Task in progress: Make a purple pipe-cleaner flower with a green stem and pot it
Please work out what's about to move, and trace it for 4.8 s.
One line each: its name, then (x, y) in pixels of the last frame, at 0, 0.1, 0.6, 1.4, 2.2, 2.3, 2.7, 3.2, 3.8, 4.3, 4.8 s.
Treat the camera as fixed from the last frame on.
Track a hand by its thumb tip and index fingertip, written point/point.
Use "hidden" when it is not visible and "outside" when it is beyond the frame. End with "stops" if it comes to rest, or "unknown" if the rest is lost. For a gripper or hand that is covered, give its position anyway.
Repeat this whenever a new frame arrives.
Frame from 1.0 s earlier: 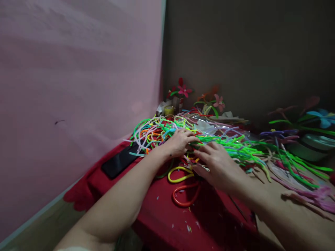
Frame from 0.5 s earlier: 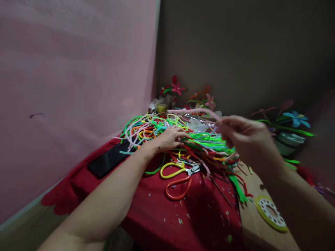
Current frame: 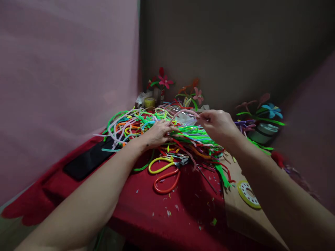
light pink pipe cleaner: (188, 112) (189, 112) hidden hidden (212, 119) (224, 109) (193, 130) (164, 168) (165, 147) (167, 153) (168, 158)
bunch of mostly green pipe cleaners: (193, 135) (191, 134) (188, 135) (207, 141) (197, 132) (198, 128) (199, 121) (197, 124) (197, 124) (202, 125) (201, 130)
left hand: (173, 138)/(179, 132) (173, 138)/(180, 132) (173, 138)/(180, 133) (181, 128)/(182, 116) (183, 133)/(185, 116) (185, 132)/(184, 122) (185, 128)/(181, 126) (185, 128)/(180, 127) (186, 127)/(180, 127) (187, 126)/(186, 113) unknown
right hand: (199, 119)/(197, 123) (197, 122)/(196, 127) (189, 135)/(190, 133) (187, 145)/(183, 143) (227, 124)/(219, 126) (240, 113)/(228, 115) (196, 147)/(190, 145) (177, 167)/(168, 158) (178, 152)/(171, 146) (178, 157)/(173, 149) (177, 165)/(176, 157)

